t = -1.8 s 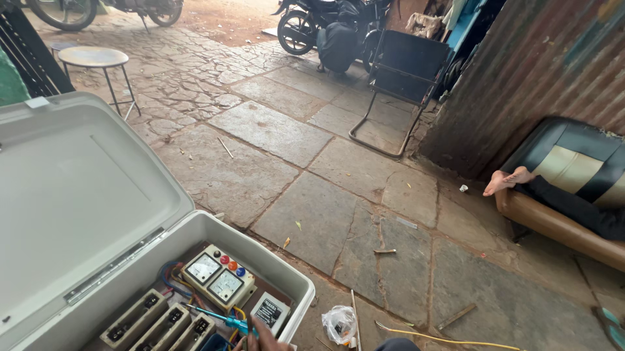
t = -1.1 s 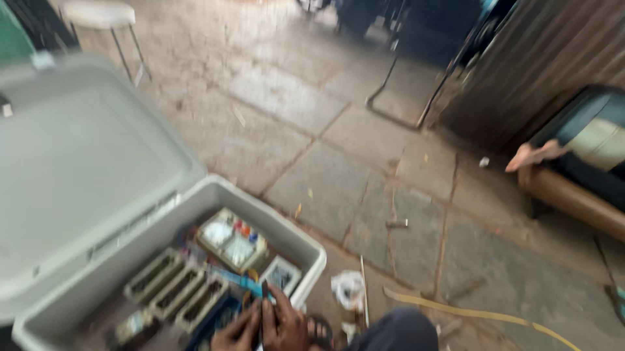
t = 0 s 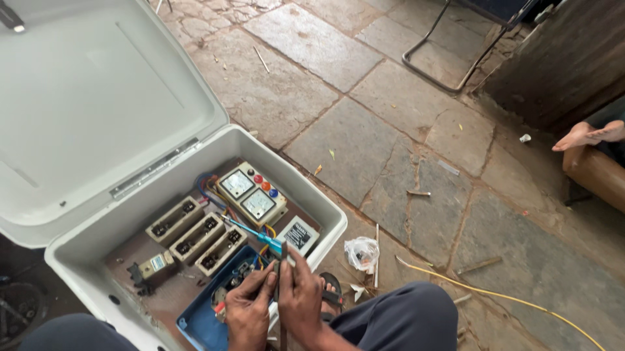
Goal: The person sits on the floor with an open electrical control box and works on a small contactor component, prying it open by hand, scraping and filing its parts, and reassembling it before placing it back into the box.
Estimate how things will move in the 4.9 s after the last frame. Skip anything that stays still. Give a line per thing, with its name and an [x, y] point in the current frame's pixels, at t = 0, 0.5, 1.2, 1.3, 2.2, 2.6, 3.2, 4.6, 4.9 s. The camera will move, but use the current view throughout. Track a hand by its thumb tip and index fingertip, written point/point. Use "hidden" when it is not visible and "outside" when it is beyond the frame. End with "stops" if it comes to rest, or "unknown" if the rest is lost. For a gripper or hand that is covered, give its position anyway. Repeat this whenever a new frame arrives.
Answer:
flat metal file: [283, 276] [281, 282] [279, 273] [280, 277] [312, 255] [303, 262] [272, 261] stops
small metal armature with lever arms: [274, 275] [272, 276] [271, 273] [272, 274] [268, 278] [268, 284] [262, 295] stops
left hand: [276, 272]/[277, 258] [275, 272]/[276, 258] [272, 272]/[274, 258] [271, 271]/[273, 257] [260, 264]/[275, 257] [264, 270]/[283, 267] [265, 276]/[271, 283] [261, 273]/[271, 278] [260, 274]/[268, 282]
right hand: [283, 269]/[287, 251] [283, 268]/[286, 252] [280, 273]/[281, 256] [280, 271]/[282, 255] [323, 239]/[318, 229] [302, 260]/[296, 253] [280, 286]/[267, 281] [281, 288]/[266, 284] [278, 290]/[262, 287]

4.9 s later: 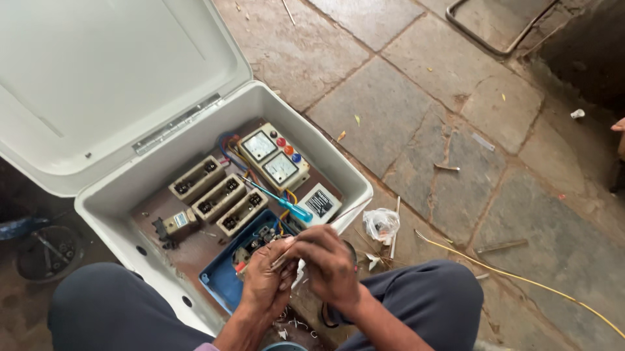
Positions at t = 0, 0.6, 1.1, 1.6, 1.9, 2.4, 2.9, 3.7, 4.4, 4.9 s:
flat metal file: [295, 232] [318, 241] [92, 270] hidden hidden hidden hidden hidden hidden hidden
small metal armature with lever arms: [281, 258] [203, 244] [238, 239] [236, 269] [234, 284] [271, 190] hidden hidden hidden hidden
contactor frame with dark contact block: [175, 225] [175, 225] [175, 225] [175, 225] [175, 225] [175, 225] [174, 207] [200, 209] [220, 204] [210, 197]
left hand: [284, 240]/[291, 248] [215, 238]/[223, 233] [108, 278]/[124, 285] [128, 279]/[102, 280] [146, 275]/[123, 278] [61, 216]/[61, 208] [158, 214]/[149, 201] [178, 203]/[177, 222] [189, 201]/[205, 196] [174, 195]/[192, 193]
right hand: [303, 259]/[288, 256] [314, 208]/[311, 199] [228, 243]/[231, 229] [218, 269]/[221, 269] [241, 279]/[234, 279] [265, 197]/[261, 184] [216, 213]/[215, 201] [199, 239]/[184, 176] [184, 228]/[183, 214] [195, 211]/[189, 215]

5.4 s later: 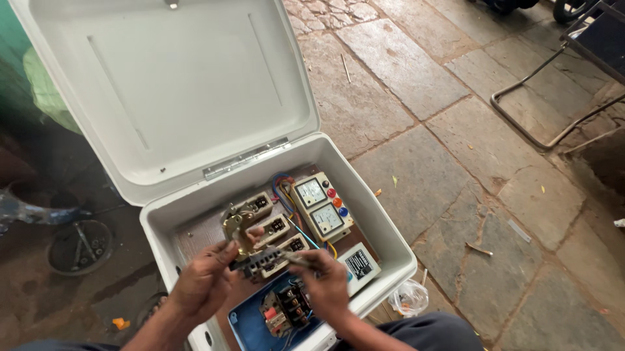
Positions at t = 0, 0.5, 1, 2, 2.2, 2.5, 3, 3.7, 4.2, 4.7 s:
small metal armature with lever arms: [297, 259] [291, 257] [295, 255] [251, 243] [251, 243] [254, 243] [241, 244] [213, 265] [232, 277] [231, 272]
contactor frame with dark contact block: [248, 244] [266, 264] [274, 268] [237, 267] [236, 267] [238, 268] [229, 266] [201, 292] [218, 304] [221, 303]
left hand: [232, 244]/[253, 243] [262, 266]/[274, 264] [276, 277]/[273, 238] [234, 238]/[244, 232] [230, 240]/[241, 230] [231, 241]/[243, 234] [223, 241]/[232, 241] [197, 258]/[206, 260] [216, 270]/[225, 271] [217, 269]/[227, 269]
right hand: [296, 264]/[296, 252] [299, 264]/[296, 249] [294, 259]/[297, 249] [252, 247]/[249, 238] [255, 245]/[251, 235] [254, 246]/[251, 236] [240, 250]/[242, 239] [238, 272]/[243, 276] [230, 256]/[225, 240] [230, 260]/[228, 255]

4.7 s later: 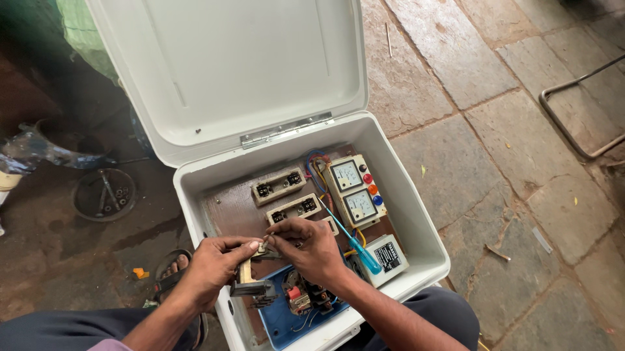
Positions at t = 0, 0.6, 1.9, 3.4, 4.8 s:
small metal armature with lever arms: [267, 249] [270, 249] [268, 249] [270, 242] [262, 228]
contactor frame with dark contact block: [251, 276] [254, 277] [255, 274] [251, 267] [243, 256]
left hand: [253, 244]/[262, 245] [256, 244]/[265, 243] [254, 243]/[263, 243] [258, 228]/[262, 235] [238, 216]/[263, 226]

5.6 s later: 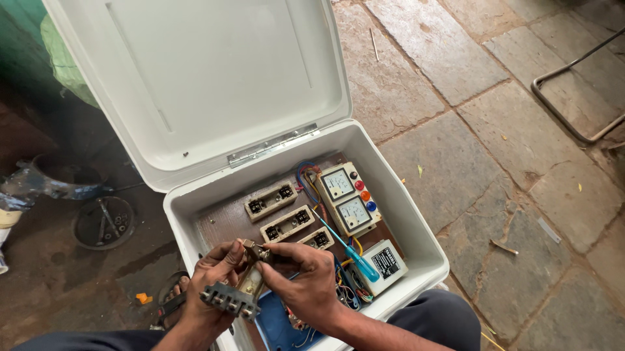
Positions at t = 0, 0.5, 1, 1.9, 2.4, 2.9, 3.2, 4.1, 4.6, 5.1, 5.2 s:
small metal armature with lever arms: [258, 252] [268, 240] [260, 253] [261, 248] [257, 247] [254, 251] [257, 249] [259, 243] [269, 255] [270, 251] [269, 249]
contactor frame with dark contact block: [240, 290] [264, 277] [256, 281] [265, 268] [263, 262] [260, 263] [264, 262] [268, 262] [285, 267] [286, 261] [284, 257]
left hand: [234, 244]/[245, 247] [244, 249]/[254, 237] [248, 248]/[257, 246] [242, 252]/[255, 241] [245, 251]/[255, 237] [244, 251]/[254, 235] [247, 252]/[254, 234] [241, 245]/[253, 234] [263, 263]/[264, 244] stops
right hand: [261, 265]/[264, 244] [275, 254]/[273, 230] [267, 269]/[262, 252] [274, 264]/[267, 258] [277, 256]/[271, 255] [271, 263]/[271, 254] [280, 258]/[272, 258] [273, 247]/[268, 225] [275, 249]/[271, 232] [277, 252]/[271, 229] [278, 254]/[270, 227]

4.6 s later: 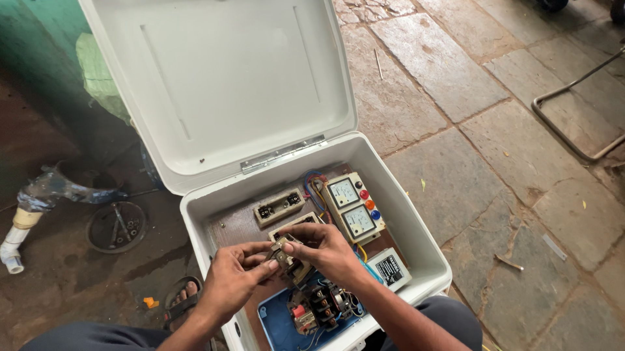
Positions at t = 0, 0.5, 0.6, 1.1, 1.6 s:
small metal armature with lever arms: [279, 255] [280, 251] [279, 249] [269, 253] [252, 243]
contactor frame with dark contact block: [294, 267] [295, 261] [294, 257] [275, 252] [238, 235]
left hand: [274, 263]/[274, 246] [277, 264]/[276, 244] [277, 266]/[275, 242] [260, 253]/[264, 246] [252, 263]/[247, 244]
right hand: [287, 248]/[282, 233] [288, 250]/[282, 230] [289, 252]/[282, 228] [290, 256]/[280, 233] [271, 270]/[279, 273]

